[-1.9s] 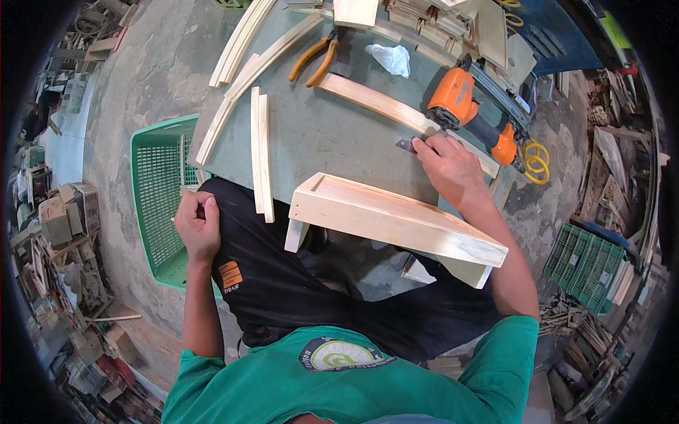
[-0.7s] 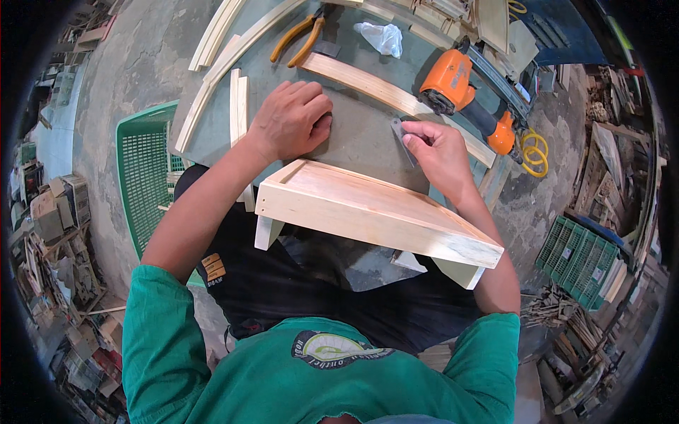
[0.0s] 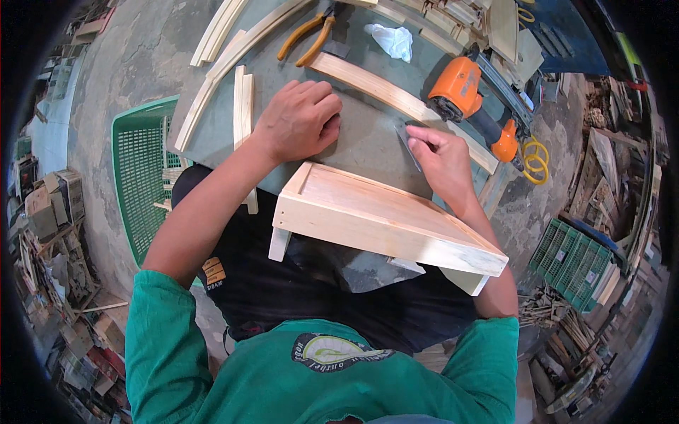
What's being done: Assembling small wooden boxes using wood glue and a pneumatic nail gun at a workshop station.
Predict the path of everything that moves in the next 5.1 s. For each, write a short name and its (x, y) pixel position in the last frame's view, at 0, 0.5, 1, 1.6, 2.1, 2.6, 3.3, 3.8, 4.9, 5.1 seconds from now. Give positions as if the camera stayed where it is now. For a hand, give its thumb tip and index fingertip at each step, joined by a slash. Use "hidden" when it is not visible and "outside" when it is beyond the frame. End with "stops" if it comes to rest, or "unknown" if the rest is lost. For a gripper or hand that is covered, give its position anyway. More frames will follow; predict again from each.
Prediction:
small flat metal blade: (408, 146) (408, 148) (410, 147) (404, 144) (429, 148) (459, 273) (284, 264) hidden hidden hidden
white plastic glue pouch: (392, 41) (392, 41) (392, 41) (392, 41) (392, 41) (392, 41) (392, 41) (392, 41) (384, 307) (423, 296)
left hand: (333, 118)/(329, 113) (332, 118)/(329, 112) (332, 118)/(329, 112) (331, 120)/(331, 115) (330, 120)/(333, 114) (354, 127)/(380, 120) (292, 278)/(294, 280) (287, 85)/(277, 75) (376, 365)/(391, 355) (392, 347)/(407, 334)
right hand: (413, 141)/(408, 131) (411, 140)/(406, 130) (412, 142)/(407, 132) (412, 142)/(406, 132) (437, 158)/(432, 145) (466, 272)/(467, 261) (300, 296)/(310, 279) (355, 289)/(359, 293) (389, 395)/(445, 315) (426, 328)/(436, 298)

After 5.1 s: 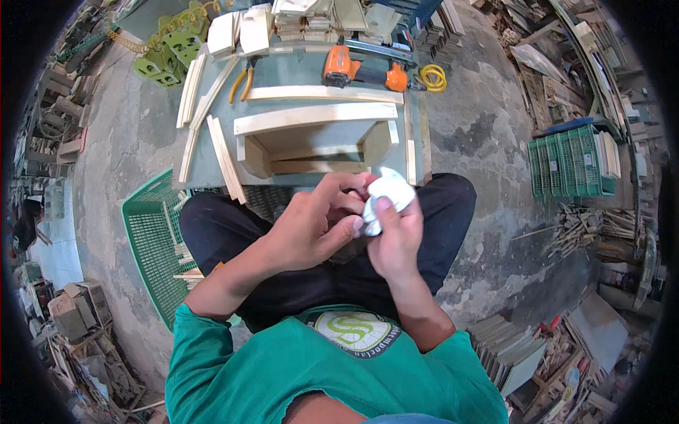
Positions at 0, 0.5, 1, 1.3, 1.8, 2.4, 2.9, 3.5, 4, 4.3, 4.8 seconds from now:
white plastic glue pouch: (387, 197) (442, 176) (433, 151) (434, 144) (433, 145) (423, 150) (294, 143) (295, 145) (295, 208) (234, 210) (201, 160)
left hand: (358, 214)/(363, 196) (351, 240)/(353, 225) (334, 227)/(337, 210) (333, 226)/(336, 209) (333, 225)/(334, 209) (334, 225)/(336, 209) (336, 218)/(338, 211) (331, 219)/(338, 210) (311, 253)/(326, 232) (235, 217)/(232, 216) (194, 153)/(183, 148)
right hand: (383, 194)/(382, 175) (448, 159)/(434, 166) (408, 145)/(413, 141) (409, 140)/(412, 136) (408, 142)/(411, 140) (394, 144)/(400, 141) (256, 152)/(263, 144) (260, 153)/(268, 147) (273, 215)/(276, 204) (265, 181)/(261, 190) (254, 203)/(253, 209)

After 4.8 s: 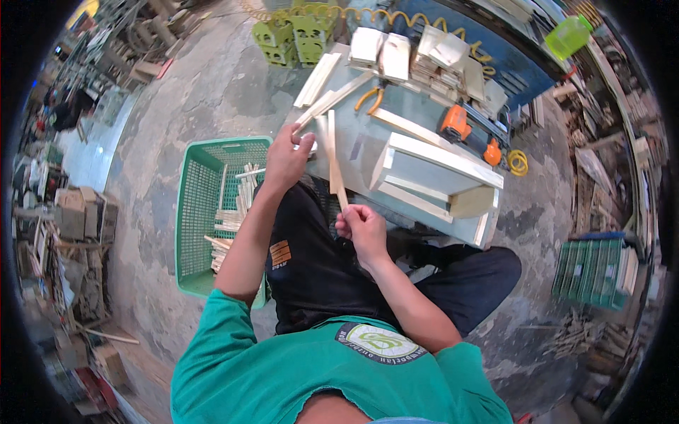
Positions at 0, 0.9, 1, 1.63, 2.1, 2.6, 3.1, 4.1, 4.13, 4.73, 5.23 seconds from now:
thin wooden slat: (334, 164) (448, 176) (447, 176) (443, 178) (441, 179) (441, 179) (439, 181) (452, 184) stops
left hand: (311, 137)/(298, 126) (389, 151)/(389, 151) (389, 151)/(385, 155) (381, 153)/(377, 165) (381, 155)/(376, 166) (376, 154)/(368, 159) (481, 212)/(488, 201) (477, 205)/(483, 202) (477, 205)/(483, 202) (479, 205)/(481, 201) (399, 166)/(400, 152)
right hand: (347, 207)/(341, 211) (502, 200)/(506, 194) (500, 200)/(506, 194) (500, 198)/(504, 194) (499, 198)/(503, 194) (501, 200)/(498, 196) (478, 209)/(487, 199) (473, 211)/(486, 203) (473, 211)/(486, 202) (479, 208)/(491, 200) (493, 209)/(496, 198)

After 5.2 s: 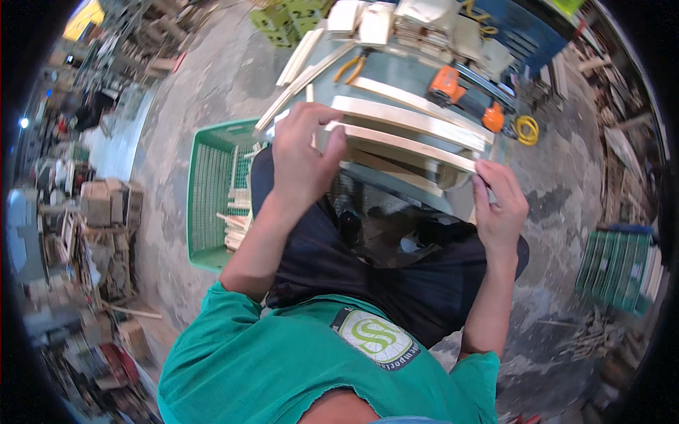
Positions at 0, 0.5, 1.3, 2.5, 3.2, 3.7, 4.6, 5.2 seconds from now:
left hand: (343, 130)/(340, 114) (330, 137)/(338, 120) (356, 142)/(357, 108) (433, 164)/(438, 154) stops
right hand: (478, 179)/(480, 165) (483, 177)/(483, 164) (477, 187)/(486, 167) (474, 193)/(481, 174) (471, 182)/(477, 164) (472, 187)/(483, 167) (491, 120)/(499, 106) (479, 109)/(478, 83)

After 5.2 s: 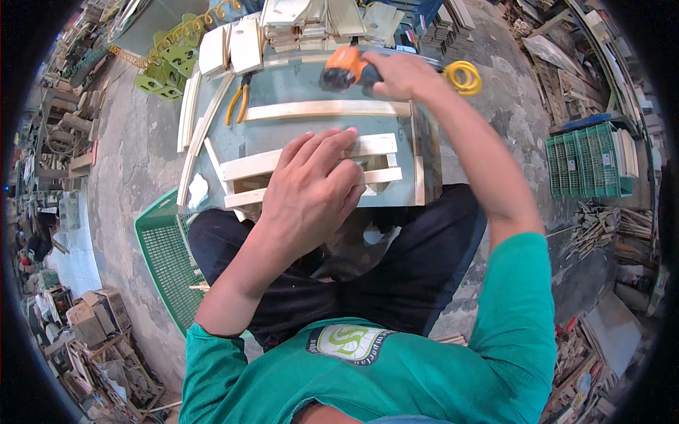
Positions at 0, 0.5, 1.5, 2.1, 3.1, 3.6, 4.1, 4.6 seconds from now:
thin wooden slat: (314, 183) (312, 183) (309, 184) (314, 185) (301, 183) (288, 186) (289, 187) (297, 179)
orange pneumatic nail gun: (379, 72) (515, 165) (453, 220) (468, 198) (383, 95) stops
left hand: (351, 186)/(350, 175) (357, 185)/(348, 173) (353, 181)/(350, 170) (359, 183)/(355, 169) (264, 200)/(239, 193) (265, 199)/(246, 196) (265, 199)/(247, 197) (252, 198)/(247, 195)
right hand: (382, 86)/(372, 58) (527, 181)/(524, 188) (452, 250)/(456, 246) (474, 207)/(474, 223) (388, 81)/(389, 59) (264, 197)/(251, 185) (265, 196)/(255, 184) (327, 187)/(316, 172)

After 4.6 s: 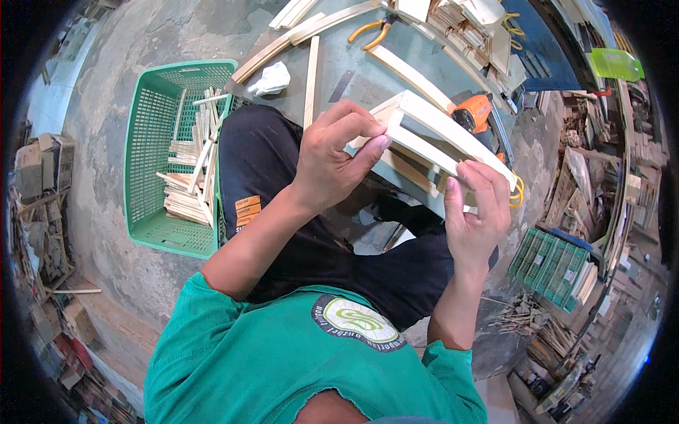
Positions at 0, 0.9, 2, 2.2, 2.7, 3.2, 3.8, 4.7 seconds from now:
left hand: (384, 140)/(381, 133) (382, 143)/(383, 132) (385, 142)/(383, 132) (384, 143)/(380, 134) (380, 140)/(381, 130) (376, 139)/(391, 123) (404, 167)/(386, 113) (404, 136)/(370, 104)
right hand: (452, 181)/(462, 167) (449, 179)/(455, 171) (449, 177)/(454, 173) (448, 178)/(454, 172) (447, 178)/(453, 173) (445, 177)/(452, 172) (445, 176)/(452, 172) (486, 211)/(499, 196)

